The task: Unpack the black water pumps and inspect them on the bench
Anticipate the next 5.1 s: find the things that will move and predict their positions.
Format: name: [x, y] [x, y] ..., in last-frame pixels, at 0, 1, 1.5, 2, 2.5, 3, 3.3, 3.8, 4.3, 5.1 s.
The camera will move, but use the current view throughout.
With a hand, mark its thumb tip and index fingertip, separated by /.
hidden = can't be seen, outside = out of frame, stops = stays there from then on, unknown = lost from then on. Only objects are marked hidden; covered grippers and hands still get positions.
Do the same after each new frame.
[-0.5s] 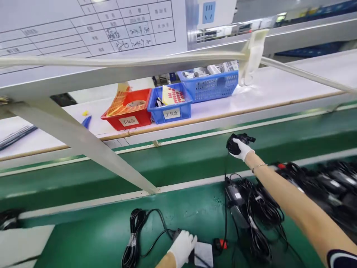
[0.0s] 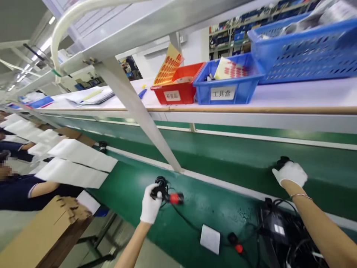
black water pump with cord and adapter: [283, 165] [223, 161] stops
left hand: [158, 194]/[156, 187] [160, 211]/[171, 203] [203, 191]/[203, 184] [203, 169]/[204, 167] [190, 198]/[185, 192] [200, 243]/[194, 238] [201, 216]/[200, 213] [245, 193]/[230, 172] [209, 161]/[213, 180] [208, 146]/[206, 173]
right hand: [263, 168]/[271, 166] [214, 197]/[208, 180] [224, 239]/[210, 227] [228, 191]/[225, 170] [277, 163]/[272, 155] [209, 196]/[202, 188] [214, 184]/[212, 181] [249, 155]/[249, 146] [280, 154]/[282, 153] [258, 159]/[262, 158]

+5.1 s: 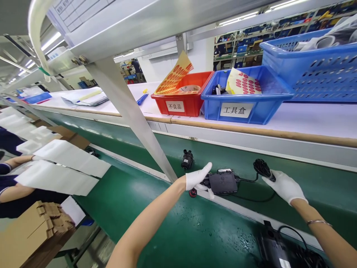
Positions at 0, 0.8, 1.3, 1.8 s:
left hand: [211, 161]/[207, 193] [204, 153]/[203, 147] [194, 164]/[193, 157] [245, 242]/[240, 231]
right hand: [263, 176]/[266, 175] [241, 162]/[244, 170] [242, 183]/[244, 182] [257, 227]/[262, 223]

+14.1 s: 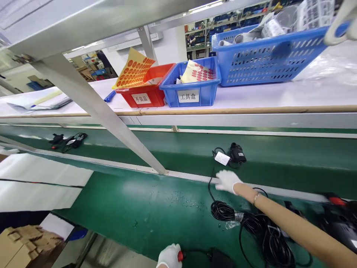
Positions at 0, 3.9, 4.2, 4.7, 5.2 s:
black water pump with cord and adapter: [300, 228] [300, 228] [300, 228] [300, 228] [294, 220]
left hand: [179, 265]/[180, 253] [178, 166]/[188, 165] [180, 144]/[183, 138] [171, 170]/[168, 168] unknown

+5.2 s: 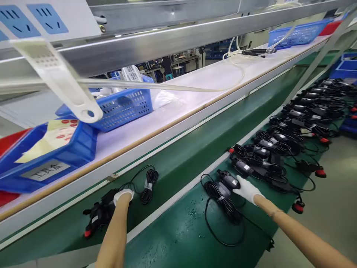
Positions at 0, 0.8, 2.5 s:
black water pump with cord and adapter: [229, 181] [220, 162] [290, 120]
right hand: [235, 189]/[235, 180] [221, 176]/[218, 160] [230, 253]/[231, 251]

